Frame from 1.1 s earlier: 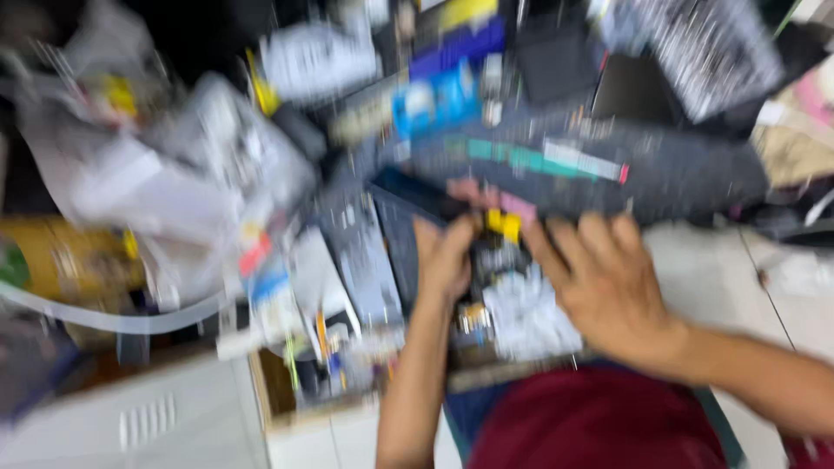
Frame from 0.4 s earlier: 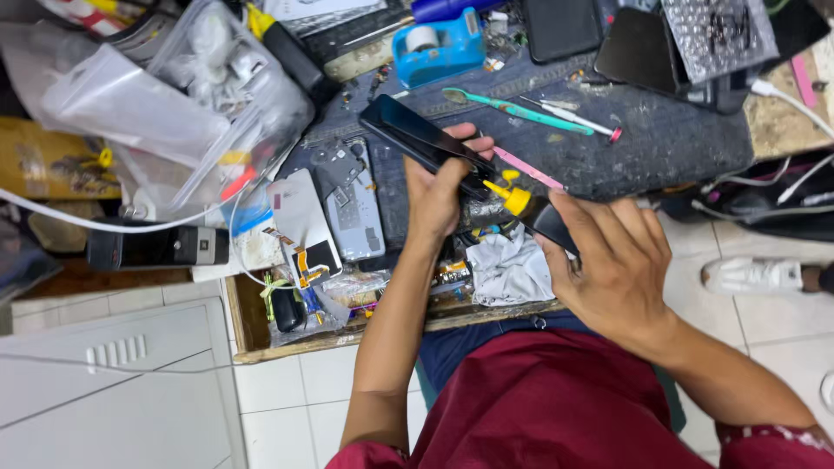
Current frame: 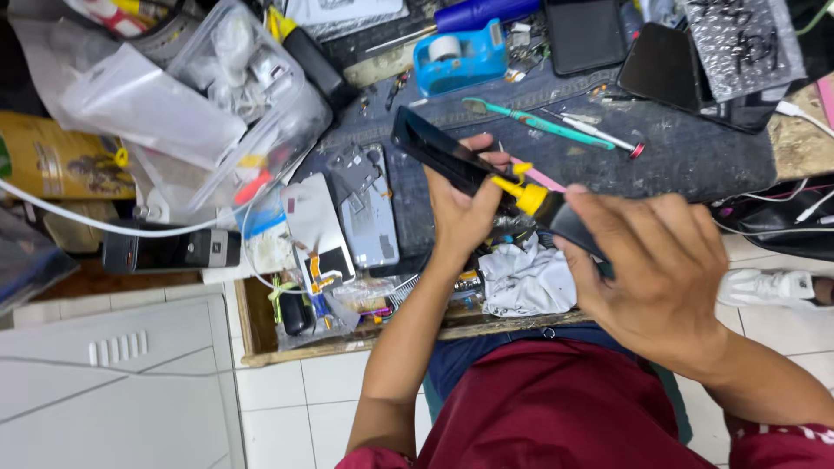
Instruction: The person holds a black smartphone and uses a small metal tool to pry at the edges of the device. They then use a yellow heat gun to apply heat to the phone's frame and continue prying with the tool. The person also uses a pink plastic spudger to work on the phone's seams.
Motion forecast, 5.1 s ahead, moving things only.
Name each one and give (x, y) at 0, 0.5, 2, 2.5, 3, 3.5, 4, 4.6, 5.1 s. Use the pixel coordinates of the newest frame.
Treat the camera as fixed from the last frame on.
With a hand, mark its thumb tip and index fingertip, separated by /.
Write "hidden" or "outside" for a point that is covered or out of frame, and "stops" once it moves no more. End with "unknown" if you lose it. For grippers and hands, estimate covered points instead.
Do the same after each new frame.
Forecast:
black smartphone: (453, 159) (433, 147) (440, 197) (446, 218) (463, 197) (459, 193) (456, 189) (461, 196) (463, 196)
black bottle with yellow nozzle: (568, 224) (565, 221) (552, 246) hidden hidden hidden hidden hidden hidden
small dark metal pry tool: hidden hidden hidden hidden (705, 189) (534, 231) (528, 233) (534, 227) (536, 233)
left hand: (493, 177)/(469, 144) (473, 167)/(465, 140) (474, 205)/(467, 180) (468, 240)/(481, 195) (475, 227)/(477, 161) (486, 228)/(500, 196) (489, 216)/(494, 192) (485, 219)/(496, 201) (487, 229)/(500, 208)
right hand: (575, 249)/(585, 199) (567, 247)/(571, 203) (563, 271)/(554, 228) unknown

